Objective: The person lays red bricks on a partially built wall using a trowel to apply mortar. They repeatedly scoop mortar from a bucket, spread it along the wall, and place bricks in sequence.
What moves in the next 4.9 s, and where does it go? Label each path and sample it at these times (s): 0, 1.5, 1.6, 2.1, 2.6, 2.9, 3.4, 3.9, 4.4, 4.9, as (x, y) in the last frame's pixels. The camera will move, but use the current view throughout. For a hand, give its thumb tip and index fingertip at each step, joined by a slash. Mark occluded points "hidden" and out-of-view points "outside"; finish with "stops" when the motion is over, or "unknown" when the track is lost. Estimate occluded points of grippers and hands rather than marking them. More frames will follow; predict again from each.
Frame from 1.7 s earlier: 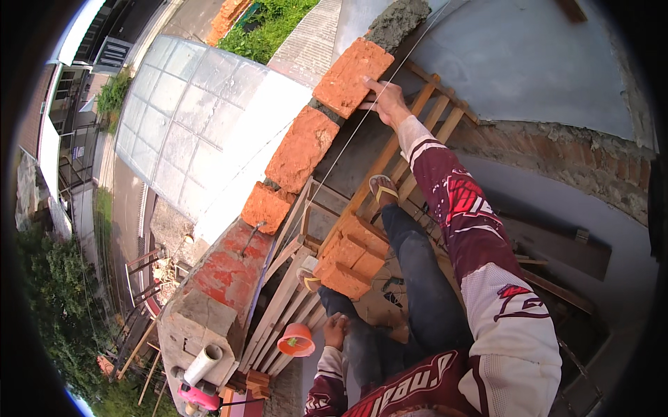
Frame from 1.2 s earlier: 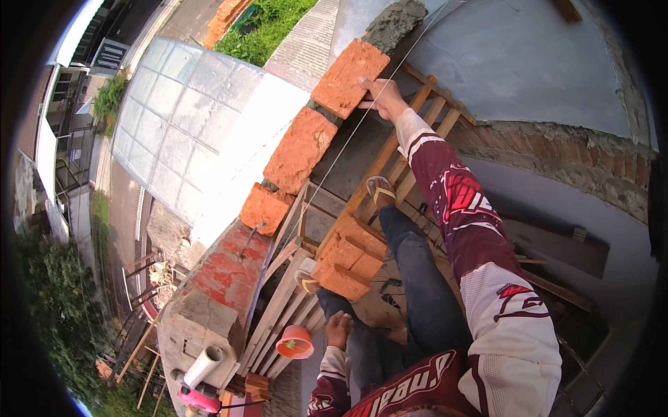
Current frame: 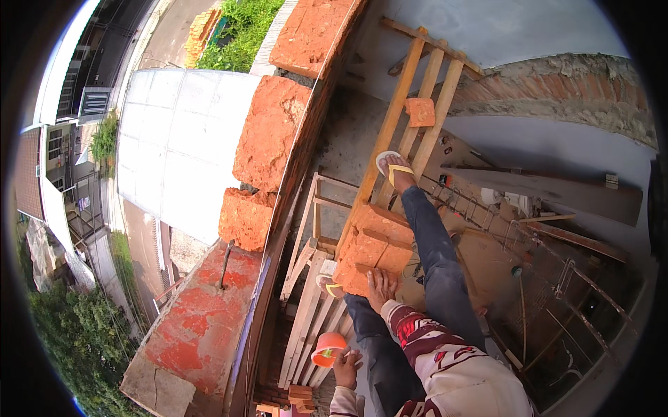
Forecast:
red brick: (362, 280) (407, 146) (413, 121) (419, 6) outside outside outside outside outside outside
left hand: (353, 351)/(350, 347) (405, 196)/(391, 190) (412, 168)/(397, 164) (397, 114)/(379, 125) (374, 319)/(368, 318) (377, 307)/(373, 305) (386, 299)/(382, 298) (386, 294)/(380, 291) (382, 294)/(377, 293) (383, 298)/(378, 297)
right hand: (370, 293)/(370, 271) (436, 198)/(417, 188) (439, 179)/(419, 172) (440, 42)/(425, 47) outside outside outside outside/(355, 2) outside/(355, 2) outside

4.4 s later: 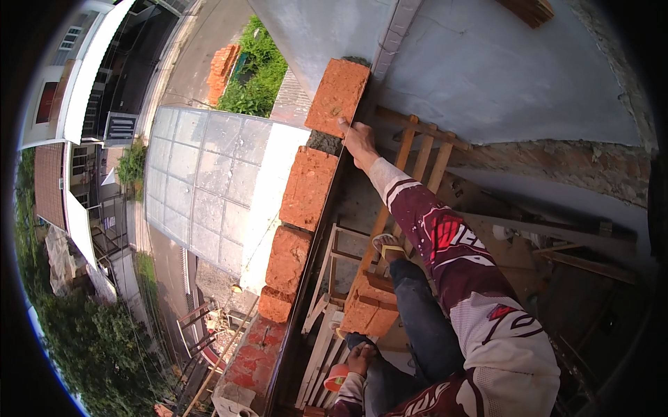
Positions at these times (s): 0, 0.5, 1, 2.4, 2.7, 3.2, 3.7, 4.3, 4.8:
left hand: (367, 346)/(366, 343) (368, 348)/(367, 346) (373, 339)/(374, 338) (360, 354)/(360, 352) (375, 371)/(367, 372) (388, 376)/(372, 375) (389, 380)/(376, 376) (370, 379)/(363, 376) (345, 393)/(350, 390)
right hand: (340, 118)/(341, 131) (326, 97)/(347, 60) (334, 106)/(344, 59) (344, 123)/(363, 99) (339, 139)/(365, 110) (344, 133)/(367, 113) (345, 189)/(353, 181) (369, 365)/(384, 358) outside

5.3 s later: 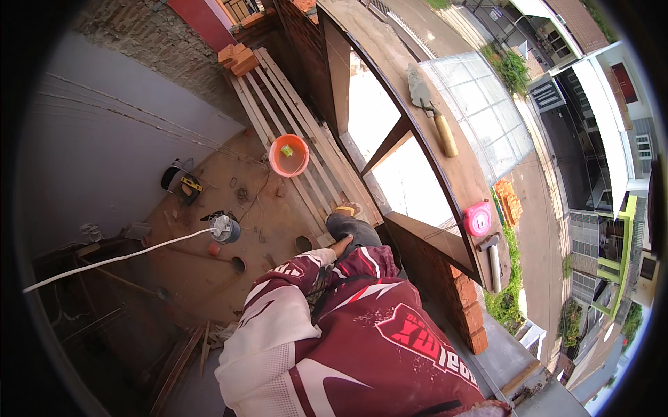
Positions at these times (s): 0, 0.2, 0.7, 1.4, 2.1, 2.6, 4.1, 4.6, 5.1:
white-handled hammer: (494, 265) (494, 265) (494, 265) (494, 265) (494, 265) (494, 265) (494, 265) (494, 265) (488, 249)
left hand: (349, 235)/(350, 242) (352, 235)/(351, 241) (379, 241)/(373, 230) (378, 288)/(385, 269) (391, 283)/(384, 284) (382, 274)/(370, 274) (367, 256)/(361, 253) (365, 252)/(361, 248) (360, 255)/(359, 251)
right hand: (406, 298)/(410, 294) (417, 283)/(419, 280) (427, 273)/(427, 271) (409, 292)/(418, 289) (415, 286)/(413, 292) (413, 287)/(410, 292) (395, 303)/(392, 306) (388, 315)/(378, 317) (482, 260)/(493, 258)

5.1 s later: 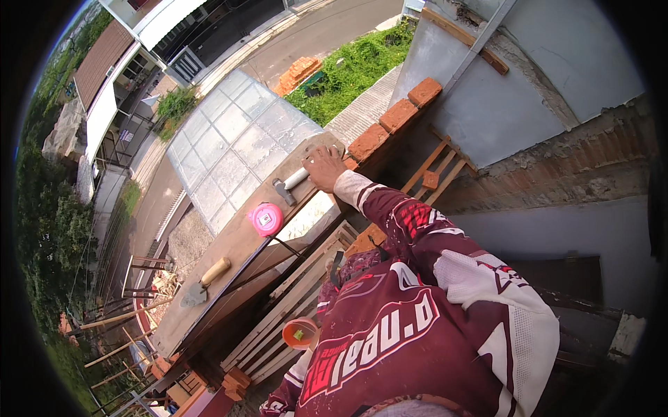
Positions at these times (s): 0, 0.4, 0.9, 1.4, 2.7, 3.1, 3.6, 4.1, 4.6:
white-handled hammer: (297, 178) (321, 183) (439, 166) (413, 83) (403, 87) (450, 131) (427, 128) (430, 116) (433, 202)
left hand: (339, 311)/(340, 305) (339, 307)/(340, 302) (351, 303)/(350, 299) (351, 225)/(343, 214) (376, 289)/(369, 291) (366, 286)/(360, 286) (348, 297)/(341, 296) (352, 294)/(345, 294) (346, 286)/(340, 284)
right hand: (312, 176)/(307, 162) (336, 189)/(341, 176) (438, 177)/(446, 180) (420, 88)/(420, 81) (412, 92)/(412, 86) (446, 140)/(449, 143) (422, 134)/(423, 139) (432, 125)/(436, 124) (428, 209)/(430, 214)

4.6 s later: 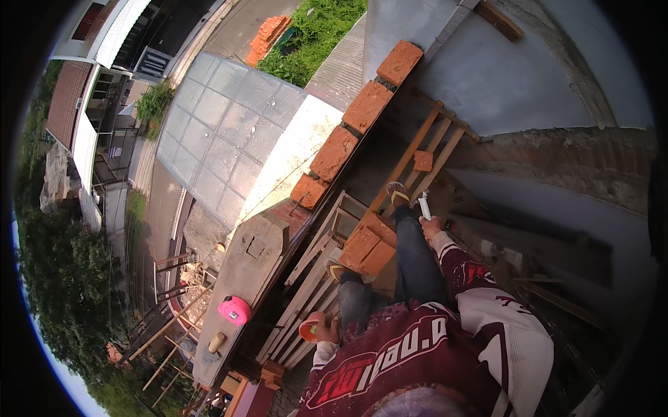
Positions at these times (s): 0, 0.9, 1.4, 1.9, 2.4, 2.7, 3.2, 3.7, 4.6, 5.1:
small broken brick piece: (423, 161) (423, 161) (423, 161) (423, 161) (421, 164) (402, 181) (364, 246) (358, 257) (349, 275) (324, 286)
white-handled hammer: (425, 208) (329, 298) (336, 334) (350, 334) (367, 338) (366, 338) (354, 337) (366, 341) (374, 342) (385, 334)
left hand: (335, 320)/(331, 317) (329, 283)/(334, 287) (335, 320)/(337, 322) (358, 332)/(358, 336) (376, 335)/(372, 346) (375, 336)/(370, 347) (361, 335)/(359, 345) (368, 337)/(375, 345) (375, 339)/(386, 347) (384, 331)/(396, 336)
right hand: (419, 217)/(422, 221) (389, 290)/(403, 288) (419, 281)/(421, 275) (429, 198)/(432, 182) (426, 174)/(418, 150) (405, 192)/(404, 163) (369, 273)/(357, 245) (374, 279)/(356, 262) (362, 285)/(344, 265) (336, 287)/(317, 271)

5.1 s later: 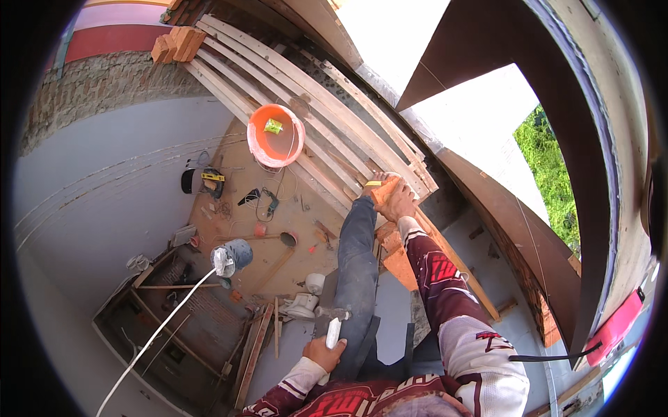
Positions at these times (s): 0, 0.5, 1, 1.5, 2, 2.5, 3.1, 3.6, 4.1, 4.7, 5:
small broken brick piece: (386, 193) (364, 164) stops
white-handled hammer: (333, 334) (346, 354) (345, 333) (373, 258) (361, 214) (384, 297) outside (409, 373) (403, 360) (606, 327) (604, 331)
pink tape measure: (616, 327) (616, 327) (616, 327) (616, 327) (618, 280) (635, 280) stops
left hand: (345, 341)/(336, 352) (356, 356)/(348, 360) (357, 338)/(351, 350) (389, 259)/(376, 264) (379, 213)/(367, 221) (388, 314)/(368, 303) outside/(514, 399) (584, 329)/(608, 311) (579, 311)/(614, 272) (386, 270)/(386, 257) (361, 264)/(363, 253)
right hand: (377, 208)/(405, 178) (358, 178)/(377, 149) (404, 255)/(421, 242) (450, 342)/(468, 330) (589, 285)/(633, 260) (459, 356)/(471, 327) outside/(533, 399) (425, 367)/(420, 369) (400, 353)/(392, 353) (588, 340)/(608, 321) (559, 350)/(584, 344)

